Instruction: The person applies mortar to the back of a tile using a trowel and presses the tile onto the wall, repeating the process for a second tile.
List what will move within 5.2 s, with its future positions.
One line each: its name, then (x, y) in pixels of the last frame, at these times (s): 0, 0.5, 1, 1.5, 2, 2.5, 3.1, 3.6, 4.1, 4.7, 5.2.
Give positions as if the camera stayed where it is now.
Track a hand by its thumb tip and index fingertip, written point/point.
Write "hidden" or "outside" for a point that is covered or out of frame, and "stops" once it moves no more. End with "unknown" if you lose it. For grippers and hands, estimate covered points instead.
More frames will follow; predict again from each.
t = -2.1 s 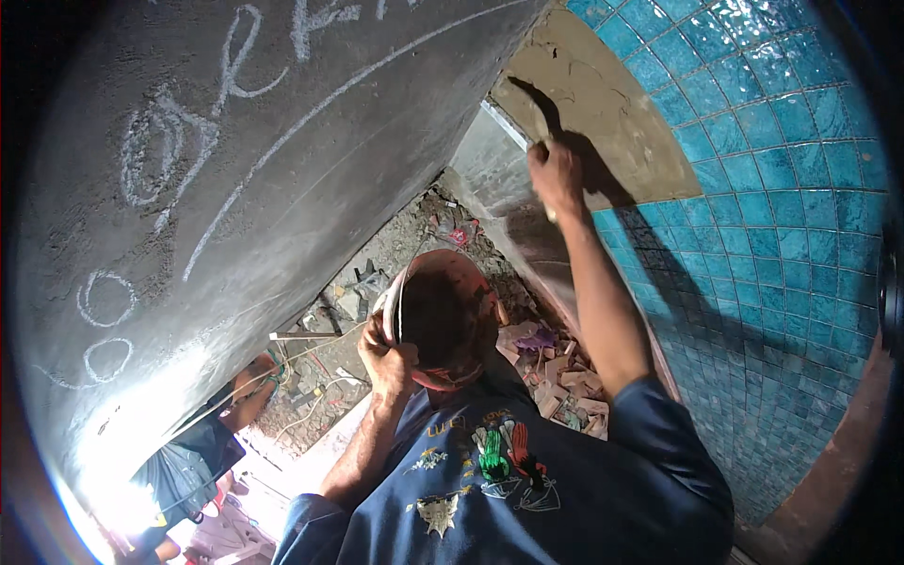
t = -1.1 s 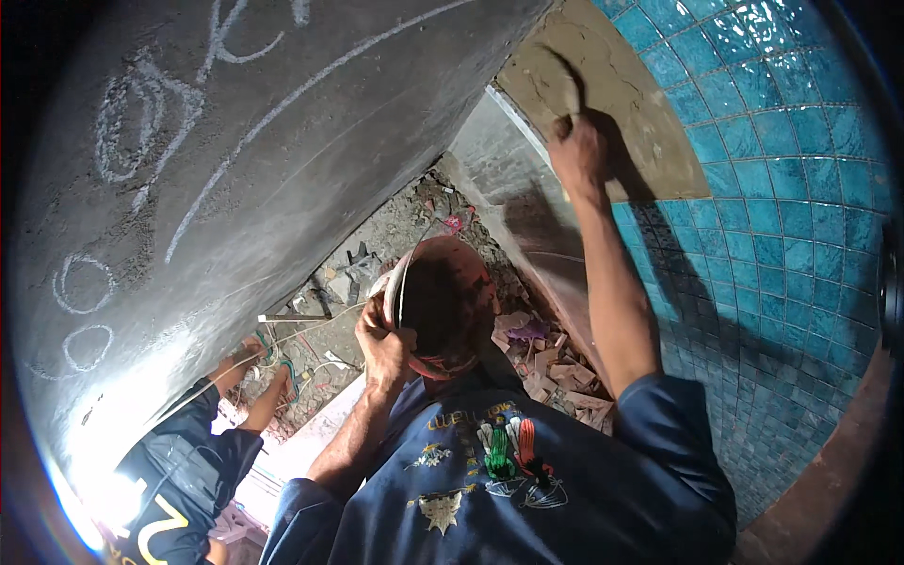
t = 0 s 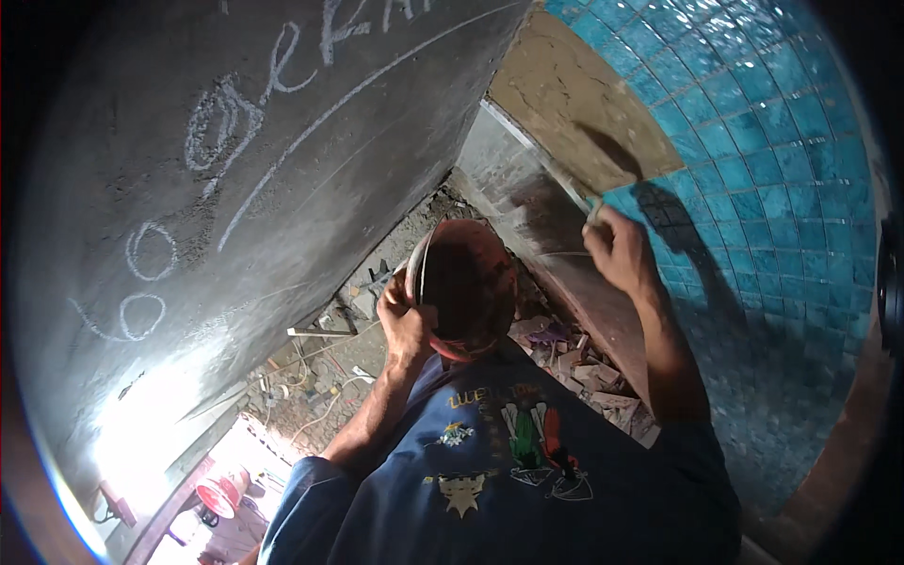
pink plastic mortar bucket: (462, 288) (512, 271) (462, 282) (437, 291) (428, 278) (442, 292) (454, 323) (447, 321) (450, 330) (446, 335) (464, 320)
pointed mortar trowel: (569, 181) (515, 283) (538, 154) (581, 127) (543, 117) (550, 113) (558, 69) (583, 129) (552, 137) (539, 121) (599, 156)
left hand: (427, 307)/(419, 281) (495, 286)/(495, 238) (429, 301)/(415, 278) (404, 315)/(392, 292) (396, 299)/(387, 269) (409, 314)/(400, 287) (431, 351)/(419, 333) (425, 351)/(408, 321) (431, 363)/(414, 340) (429, 368)/(413, 351) (433, 349)/(419, 325)
right hand: (587, 230)/(597, 231) (523, 285)/(518, 267) (555, 206)/(564, 199) (581, 164)/(589, 159) (549, 142)/(563, 146) (553, 142)/(564, 149) (557, 105)/(570, 110) (580, 162)/(587, 161) (558, 166)/(567, 173) (540, 149)/(548, 153) (598, 199)/(604, 191)

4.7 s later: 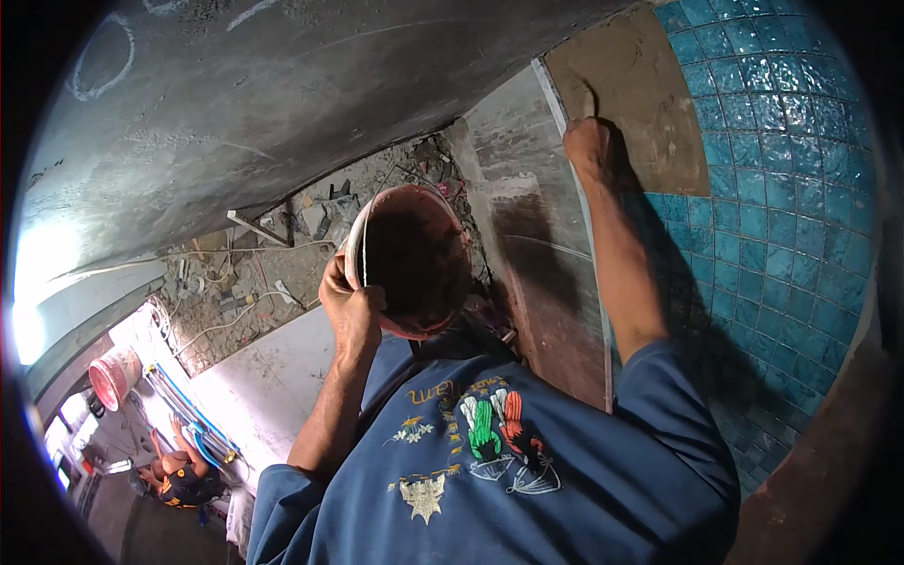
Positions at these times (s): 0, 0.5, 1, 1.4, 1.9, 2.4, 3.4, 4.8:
pink plastic mortar bucket: (408, 261) (436, 250) (531, 241) (502, 214) (439, 181) (418, 199) (377, 181) (381, 167)
pointed mortar trowel: (582, 102) (636, 152) (516, 252) (582, 202) (637, 159) (588, 109) (581, 53) (625, 78)
left hand: (375, 292)/(365, 266) (390, 270)/(386, 236) (503, 253)/(519, 194) (449, 190)/(446, 179) (381, 166)/(388, 139) (367, 178)/(378, 155) (332, 164)/(337, 148) (348, 166)/(351, 142)
right hand: (570, 126)/(575, 134) (619, 188)/(626, 185) (524, 275)/(524, 256) (574, 248)/(596, 240) (615, 182)/(616, 183) (567, 138)/(568, 137) (549, 71)/(549, 69) (598, 63)/(596, 63)

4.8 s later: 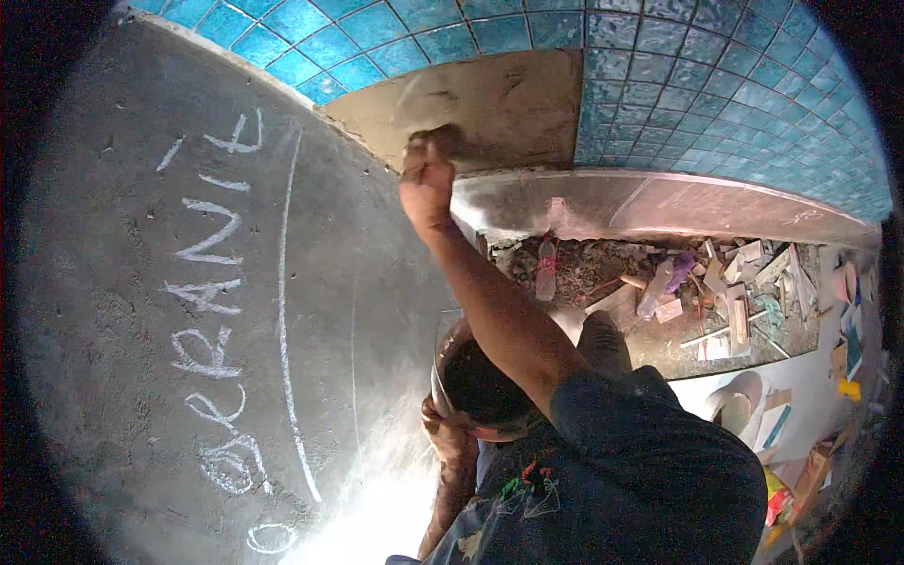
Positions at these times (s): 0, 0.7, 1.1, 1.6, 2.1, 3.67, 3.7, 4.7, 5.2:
pink plastic mortar bucket: (477, 384) (501, 368) (500, 363) (500, 361) (481, 379) (505, 367) (507, 367) (558, 333) (531, 361)
pointed mortar trowel: (425, 116) (533, 138) (498, 134) (513, 129) (389, 126) (501, 117) (488, 112) (560, 315) (542, 146)
left hand: (463, 411)/(446, 401) (463, 401)/(449, 394) (460, 398)/(447, 391) (461, 394)/(447, 390) (457, 398)/(451, 391) (470, 407)/(455, 395) (470, 407)/(456, 395) (535, 365)/(519, 336) (509, 395)/(489, 394)
right hand: (408, 150)/(409, 147) (527, 184)/(528, 181) (496, 187)/(503, 175) (503, 173)/(503, 168) (390, 162)/(395, 166) (503, 163)/(507, 162) (492, 165)/(496, 162) (601, 320)/(590, 303) (576, 160)/(585, 150)

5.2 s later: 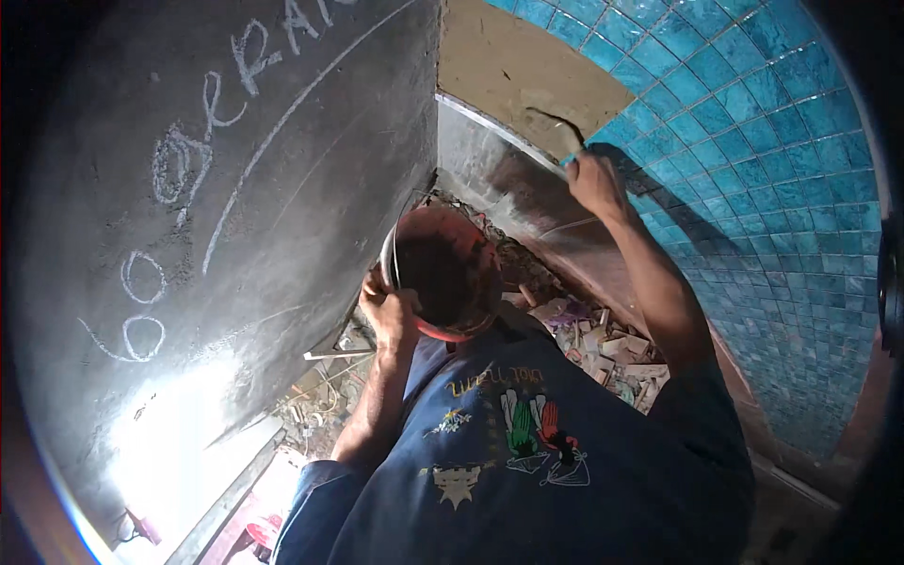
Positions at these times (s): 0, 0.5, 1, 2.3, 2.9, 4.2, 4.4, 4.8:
pink plastic mortar bucket: (441, 271) (438, 277) (427, 286) (376, 275) (361, 274) (416, 245) (459, 241) (441, 225)
pointed mortar trowel: (558, 136) (552, 112) (537, 130) (532, 133) (506, 134) (452, 250) (475, 247) (496, 209)
left hand: (405, 288)/(391, 277) (413, 310)/(399, 292) (403, 315)/(390, 292) (338, 296)/(328, 274) (336, 294)/(323, 276) (384, 244)/(368, 213) (423, 237)/(417, 199) (397, 219)/(389, 194)
right hand: (573, 161)/(583, 161) (564, 153)/(572, 147) (547, 161)/(558, 160) (535, 129)/(517, 119) (503, 133)/(481, 127) (438, 274)/(440, 267) (442, 267)/(444, 261) (482, 263)/(459, 267)

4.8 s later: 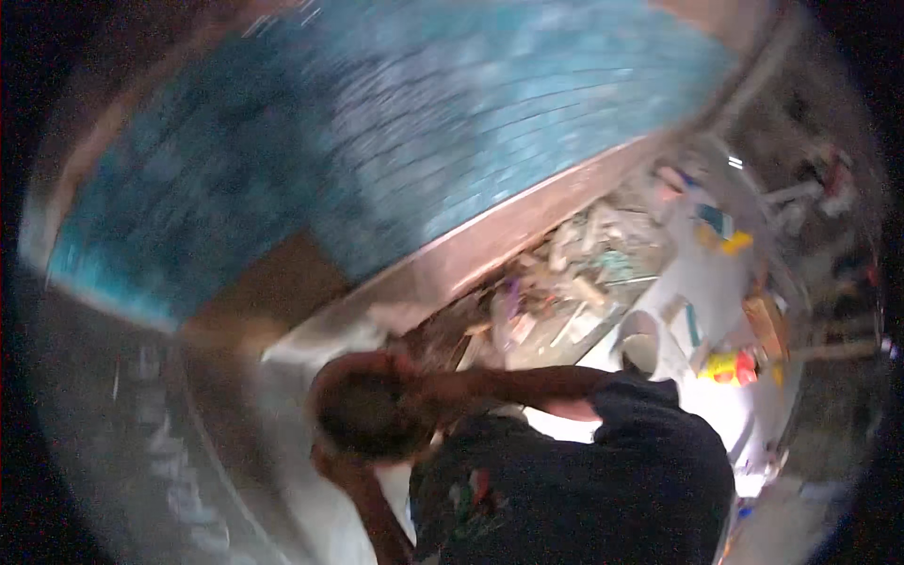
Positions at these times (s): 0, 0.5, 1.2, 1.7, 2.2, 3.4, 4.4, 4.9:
pink plastic mortar bucket: (369, 408) (385, 458) (377, 423) (380, 416) (380, 452) (370, 470) (387, 467) (383, 465)
pointed mortar trowel: (374, 358) (338, 312) (371, 369) (398, 410) (347, 311) (327, 291) (322, 254) (317, 252)
left hand: (348, 440)/(326, 434) (365, 479)/(349, 479) (353, 451)/(319, 445) (353, 446)/(328, 438) (355, 478)/(338, 470) (362, 495)/(335, 482) (360, 509)/(343, 500) (367, 497)/(344, 487)
right hand: (405, 403)/(403, 418) (340, 341)/(334, 352) (406, 426)/(410, 417) (410, 420)/(415, 431) (352, 341)/(345, 355) (317, 304)/(306, 314) (321, 291)/(325, 289) (316, 291)/(321, 292)

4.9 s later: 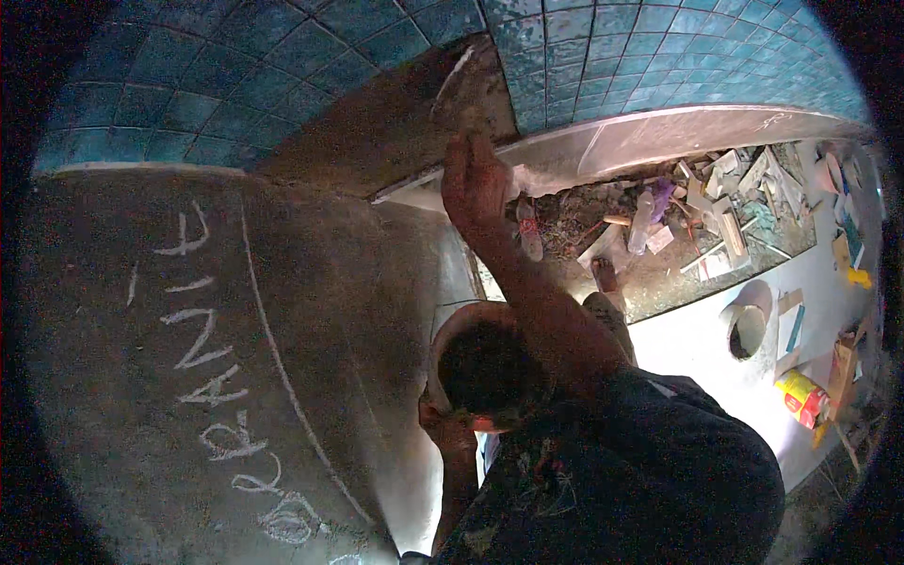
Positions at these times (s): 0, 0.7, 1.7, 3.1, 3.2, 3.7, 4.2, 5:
pink plastic mortar bucket: (486, 369) (490, 368) (495, 362) (555, 342) (553, 343) (543, 344) (537, 342) (506, 348)
pointed mortar trowel: (462, 93) (458, 109) (481, 176) (476, 140) (441, 120) (455, 141) (520, 281) (457, 205)
left hand: (456, 403)/(434, 385) (465, 408)/(441, 391) (472, 400)/(458, 388) (551, 379)/(528, 388) (549, 381)/(527, 391) (539, 380)/(521, 377) (526, 382)/(508, 383) (501, 381)/(481, 393)
right hand: (455, 145)/(461, 147) (451, 165)/(456, 151) (511, 229)/(515, 214) (523, 143)/(508, 129) (503, 134)/(487, 110) (486, 155)/(490, 142) (576, 277)/(569, 260) (516, 224)/(510, 197)

